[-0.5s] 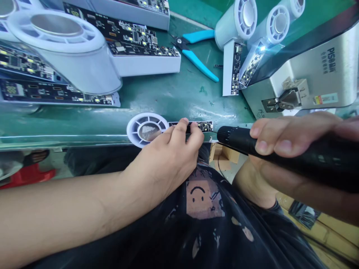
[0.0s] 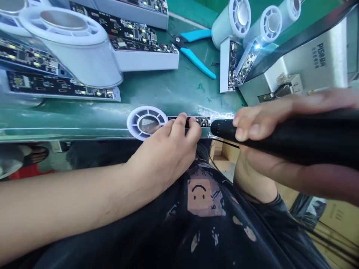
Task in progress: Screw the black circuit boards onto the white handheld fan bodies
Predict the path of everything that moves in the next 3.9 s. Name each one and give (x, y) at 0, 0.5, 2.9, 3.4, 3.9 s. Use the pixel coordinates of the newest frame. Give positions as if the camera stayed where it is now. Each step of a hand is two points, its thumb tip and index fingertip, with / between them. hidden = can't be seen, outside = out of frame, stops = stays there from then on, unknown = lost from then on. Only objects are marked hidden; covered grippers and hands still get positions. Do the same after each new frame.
black electric screwdriver: (358, 137) outside hidden outside hidden
white fan body with circuit board: (167, 124) (165, 116) (172, 110) (168, 112) (167, 112)
left hand: (184, 142)/(195, 130) (187, 137)/(190, 130) (189, 135)/(198, 120) (190, 137)/(202, 125) (191, 137)/(202, 127)

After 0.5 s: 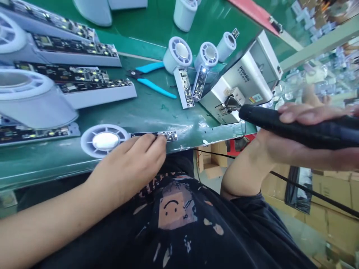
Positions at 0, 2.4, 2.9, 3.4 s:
black electric screwdriver: (300, 127) hidden (308, 99) hidden
white fan body with circuit board: (128, 140) (136, 133) (131, 136) (130, 136)
left hand: (153, 155)/(160, 147) (156, 152)/(164, 137) (157, 154)/(168, 140) (158, 154)/(169, 142)

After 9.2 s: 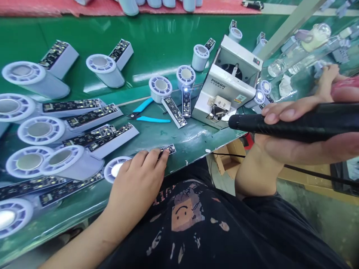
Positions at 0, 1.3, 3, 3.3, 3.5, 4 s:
black electric screwdriver: hidden (181, 123) hidden (161, 126) (157, 127) (276, 112)

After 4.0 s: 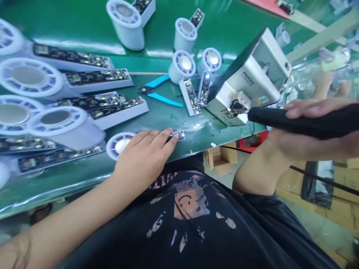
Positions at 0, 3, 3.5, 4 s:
left hand: (164, 146)/(177, 137) (170, 146)/(177, 137) (172, 154)/(176, 144) (173, 155)/(175, 149)

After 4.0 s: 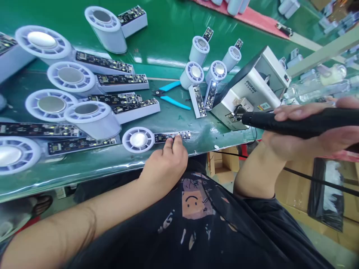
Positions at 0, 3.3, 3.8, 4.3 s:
black electric screwdriver: (302, 123) hidden (290, 103) (201, 119)
left hand: (178, 152)/(179, 148) (176, 155)/(180, 149) (178, 156)/(179, 150) (177, 152)/(182, 140)

